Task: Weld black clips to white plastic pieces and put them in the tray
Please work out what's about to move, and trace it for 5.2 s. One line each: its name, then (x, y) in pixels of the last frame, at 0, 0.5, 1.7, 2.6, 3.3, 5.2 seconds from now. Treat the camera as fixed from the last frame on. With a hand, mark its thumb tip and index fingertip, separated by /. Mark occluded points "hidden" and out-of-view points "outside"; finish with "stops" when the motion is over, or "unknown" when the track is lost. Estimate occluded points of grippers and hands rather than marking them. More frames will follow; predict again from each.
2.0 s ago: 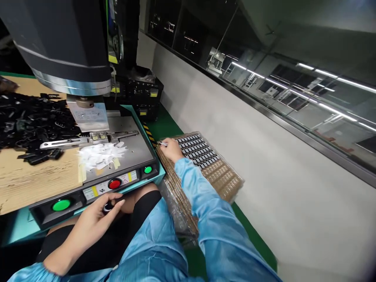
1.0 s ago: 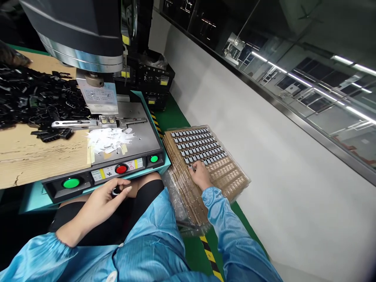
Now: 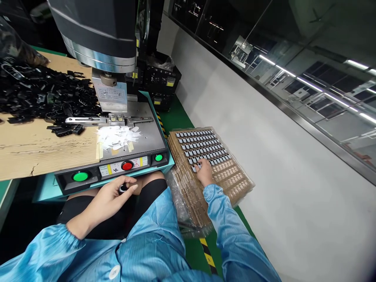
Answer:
black and white welded clip: (198, 166) (198, 167) (150, 128) hidden hidden (143, 125)
black and white welded clip: (123, 188) (125, 184) (93, 149) hidden hidden hidden
small white plastic piece: hidden hidden hidden (133, 133) (141, 127) hidden
small white plastic piece: hidden hidden hidden (103, 132) (116, 128) hidden
left hand: (136, 187)/(136, 182) (136, 185)/(135, 177) (104, 145)/(101, 139) (103, 137)/(105, 127) (116, 129)/(116, 129) (44, 135)/(45, 123)
right hand: (197, 165)/(198, 162) (198, 167)/(198, 163) (151, 130)/(149, 123) (135, 136)/(133, 136) (144, 127)/(141, 123) (80, 131)/(82, 125)

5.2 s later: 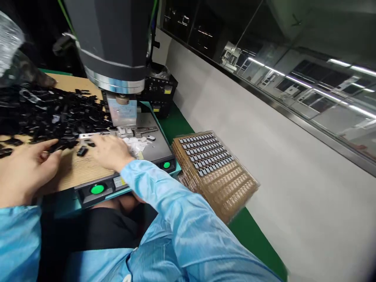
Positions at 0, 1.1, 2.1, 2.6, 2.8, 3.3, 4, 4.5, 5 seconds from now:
black plastic clip: hidden (141, 131) (136, 128) (133, 127) (133, 128) (132, 126) hidden hidden hidden
black plastic clip: hidden (105, 151) (121, 135) (128, 128) (127, 127) (126, 126) hidden hidden hidden
left hand: (66, 153)/(65, 142) (105, 153)/(107, 147) (106, 146)/(107, 142) (131, 133)/(128, 126) (128, 139)/(123, 128) (100, 184)/(101, 182) (108, 184)/(104, 174) (102, 175)/(99, 171) (81, 151)/(78, 151)
right hand: (98, 147)/(98, 141) (142, 134)/(140, 130) (141, 135)/(133, 127) (139, 134)/(134, 128) (144, 136)/(138, 125) (170, 161)/(166, 150) (168, 162)/(166, 149) (162, 164)/(166, 148) (162, 163)/(166, 148)

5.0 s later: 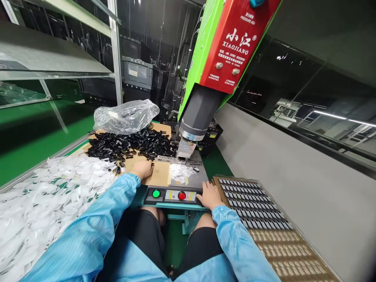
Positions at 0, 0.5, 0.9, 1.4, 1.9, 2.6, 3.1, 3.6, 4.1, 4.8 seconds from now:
black plastic clip: hidden (188, 159) (188, 159) (190, 179) (194, 201) (198, 203) (199, 219) (247, 231) (245, 233) (242, 226)
black plastic clip: hidden (181, 157) (180, 157) (185, 179) (187, 201) (188, 204) (192, 215) (249, 241) (250, 238) (245, 233)
left hand: (153, 167)/(150, 166) (179, 160)/(179, 155) (182, 159)/(183, 157) (186, 183)/(183, 179) (188, 207)/(185, 201) (188, 203)/(188, 202) (190, 217)/(186, 214) (191, 223)/(188, 224) (192, 222)/(188, 226) (190, 219)/(187, 221)
right hand: (199, 195)/(204, 182) (187, 164)/(189, 159) (184, 160)/(185, 161) (187, 185)/(188, 180) (189, 205)/(191, 201) (197, 207)/(195, 199) (187, 223)/(189, 214) (244, 239)/(246, 234) (249, 242)/(250, 237) (245, 233)/(246, 227)

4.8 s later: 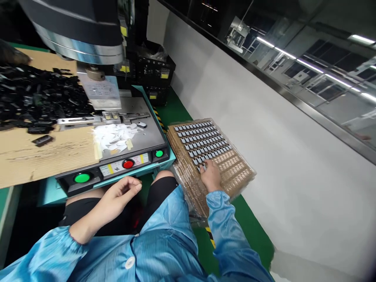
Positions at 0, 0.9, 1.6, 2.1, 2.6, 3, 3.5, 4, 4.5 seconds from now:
black plastic clip: (42, 140) (42, 140) (42, 140) (42, 140) (43, 134) (56, 136) (64, 140) (63, 139) (115, 116)
black plastic clip: hidden hidden hidden hidden (41, 123) (48, 126) (42, 133) (19, 137) (58, 142)
small white plastic piece: hidden (125, 141) (120, 115) (118, 115) hidden hidden hidden hidden hidden
small white plastic piece: hidden (117, 141) (114, 116) (110, 114) hidden hidden hidden hidden hidden
left hand: (142, 185)/(141, 186) (118, 144)/(117, 147) (113, 116)/(115, 118) (106, 117)/(106, 112) (38, 131)/(45, 126) (44, 133)/(44, 128) (35, 143)/(38, 137) (22, 136)/(11, 136) (52, 147)/(59, 146)
right hand: (203, 167)/(205, 161) (128, 144)/(126, 145) (123, 117)/(120, 114) (121, 122)/(116, 112) (52, 137)/(45, 132) (63, 138)/(60, 133) (68, 142)/(65, 137) (71, 142)/(63, 136) (116, 119)/(112, 114)

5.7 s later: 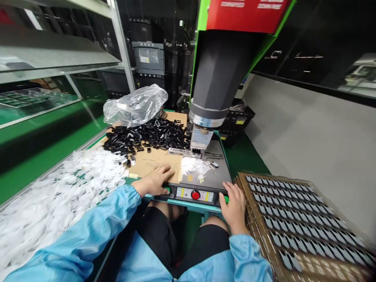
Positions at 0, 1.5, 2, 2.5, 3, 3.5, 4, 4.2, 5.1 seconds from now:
black plastic clip: (199, 151) (199, 151) (199, 151) (199, 151) (199, 151) (202, 174) (205, 203) (205, 205) (207, 210)
black plastic clip: (194, 150) (194, 150) (194, 150) (194, 150) (192, 151) (193, 173) (198, 202) (199, 204) (196, 207)
left hand: (168, 189)/(175, 171) (131, 164)/(134, 157) (156, 158)/(158, 151) (174, 155)/(174, 150) (195, 153)/(196, 150) (195, 178)/(194, 172) (200, 209)/(197, 199) (200, 211)/(197, 201) (196, 205)/(201, 203)
right hand: (222, 192)/(222, 181) (222, 197)/(222, 184) (223, 198)/(222, 184) (211, 170)/(211, 163) (198, 153)/(198, 153) (200, 178)/(201, 171) (202, 208)/(205, 198) (203, 210)/(205, 200) (211, 210)/(208, 200)

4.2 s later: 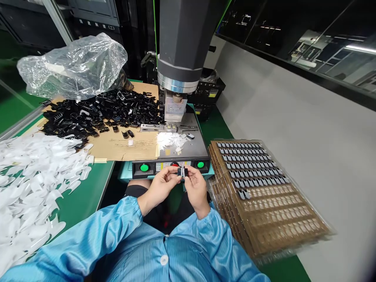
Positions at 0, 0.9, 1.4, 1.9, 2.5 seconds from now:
black plastic clip: (186, 172) (188, 175) (185, 177) (182, 180) (184, 181)
black plastic clip: (180, 172) (177, 175) (172, 176) (173, 184) (173, 185)
left hand: (182, 177)/(179, 170) (177, 173)/(182, 171) (180, 176)/(181, 173) (182, 184)/(184, 179) (182, 185)/(185, 181)
right hand: (184, 176)/(186, 167) (191, 174)/(188, 167) (187, 176)/(187, 170) (185, 178)/(186, 180) (186, 179)/(187, 182)

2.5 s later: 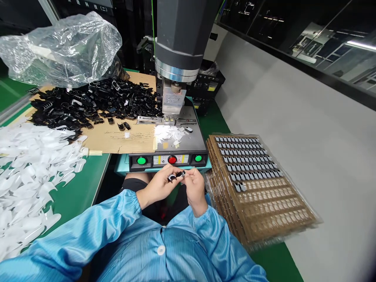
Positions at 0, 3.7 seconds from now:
black plastic clip: (182, 173) (248, 205)
right hand: (184, 172)/(185, 174) (245, 203)/(249, 202)

